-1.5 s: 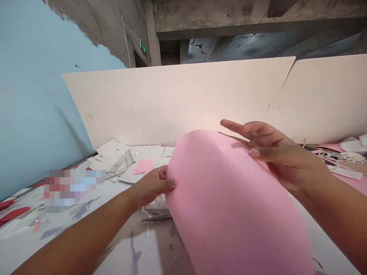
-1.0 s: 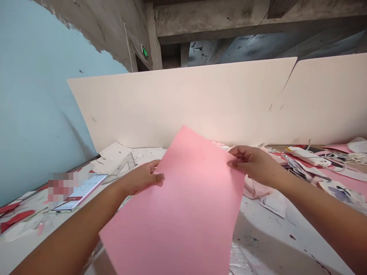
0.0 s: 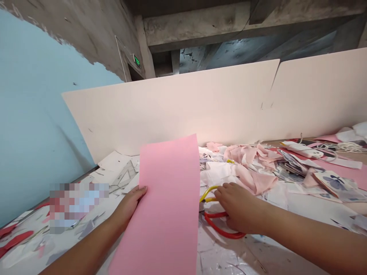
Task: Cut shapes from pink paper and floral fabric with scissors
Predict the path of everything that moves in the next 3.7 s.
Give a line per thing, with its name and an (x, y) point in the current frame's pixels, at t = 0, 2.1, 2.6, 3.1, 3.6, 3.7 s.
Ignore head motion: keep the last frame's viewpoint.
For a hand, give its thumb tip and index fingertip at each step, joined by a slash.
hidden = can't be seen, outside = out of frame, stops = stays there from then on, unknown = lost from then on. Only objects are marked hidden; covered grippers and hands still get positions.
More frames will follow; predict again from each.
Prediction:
large pink paper sheet: (163, 210) (176, 219) stops
red and yellow scissors: (209, 209) (243, 189) (245, 192) stops
left hand: (149, 188)/(152, 186) (158, 196)/(157, 202) (159, 197)/(158, 202) (160, 197)/(159, 197) stops
right hand: (231, 216)/(222, 206) (247, 205)/(253, 201) (248, 207)/(256, 204) (249, 209)/(257, 207) (246, 206)/(259, 208) (249, 209)/(258, 211)

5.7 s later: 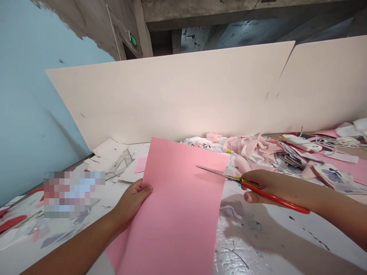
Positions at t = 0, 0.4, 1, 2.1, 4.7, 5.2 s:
large pink paper sheet: (175, 210) (175, 211) (176, 212) (175, 211) (168, 223) (175, 223)
red and yellow scissors: (243, 182) (242, 182) (234, 181) (232, 181) (286, 184) (221, 152)
right hand: (246, 198)/(255, 194) (247, 198)/(258, 193) (234, 193)/(248, 193) (232, 193)/(246, 195) (301, 169)/(291, 194) (215, 171)/(222, 166)

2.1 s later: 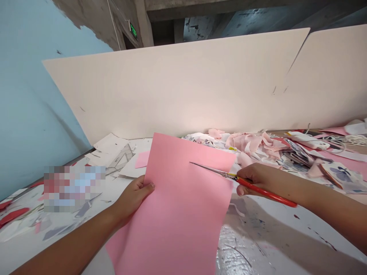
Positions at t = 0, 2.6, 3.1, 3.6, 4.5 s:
large pink paper sheet: (177, 208) (169, 219) (177, 220) (168, 157) (170, 161)
red and yellow scissors: (237, 178) (294, 183) (226, 147) (242, 145) (236, 168)
left hand: (159, 183)/(157, 187) (154, 183)/(155, 187) (157, 185)/(154, 187) (147, 160)/(154, 163) (178, 186)/(178, 187)
right hand: (236, 190)/(251, 193) (313, 167)/(299, 192) (219, 168)/(227, 163) (222, 153)/(230, 154) (231, 172)/(237, 186)

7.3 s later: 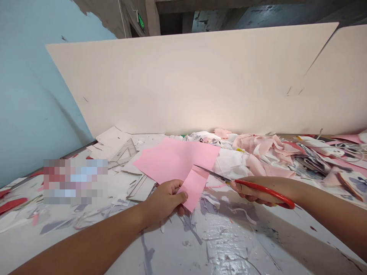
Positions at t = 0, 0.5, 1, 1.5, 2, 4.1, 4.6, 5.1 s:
large pink paper sheet: (175, 160) (174, 160) (177, 158) (179, 159) (178, 159) (181, 159) (190, 160) (183, 155)
red and yellow scissors: (234, 183) (234, 180) (237, 184) (236, 184) (231, 184) (231, 186) (253, 188) (281, 190)
right hand: (234, 188)/(250, 197) (233, 176)/(248, 195) (235, 181)/(254, 200) (232, 178)/(252, 205) (230, 179)/(249, 204) (232, 185)/(247, 206) unknown

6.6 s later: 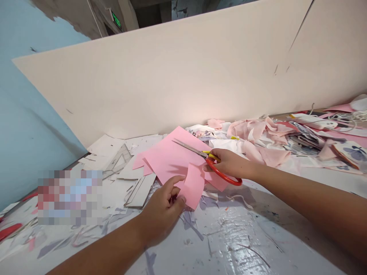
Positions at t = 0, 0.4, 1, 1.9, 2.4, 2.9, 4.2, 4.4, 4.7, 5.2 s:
pink paper rectangle cutout: hidden (192, 182) (190, 183) (194, 173) (188, 187) stops
right hand: (206, 168)/(214, 165) (211, 167)/(218, 165) (201, 163)/(201, 164) (200, 167)/(200, 163) (193, 189)/(196, 186) (189, 185)/(191, 188) (187, 181)/(194, 187) (188, 180)/(197, 188) (189, 179)/(198, 189) (183, 196)/(190, 192)

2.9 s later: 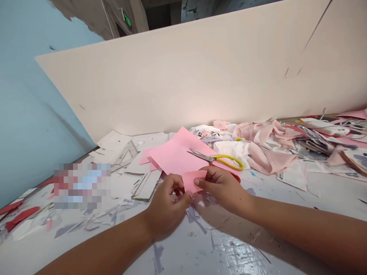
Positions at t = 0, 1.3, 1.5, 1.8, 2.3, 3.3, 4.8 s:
left hand: (191, 191)/(184, 188) (187, 181)/(185, 189) (188, 182)/(184, 190) (188, 181)/(184, 189) (186, 180)/(181, 189) (187, 180)/(182, 189) (183, 180)/(182, 188)
right hand: (195, 180)/(197, 184) (193, 177)/(200, 184) (194, 176)/(202, 184) (195, 175)/(203, 185) (189, 190)/(195, 188) (195, 186)/(201, 181) (196, 176)/(200, 179)

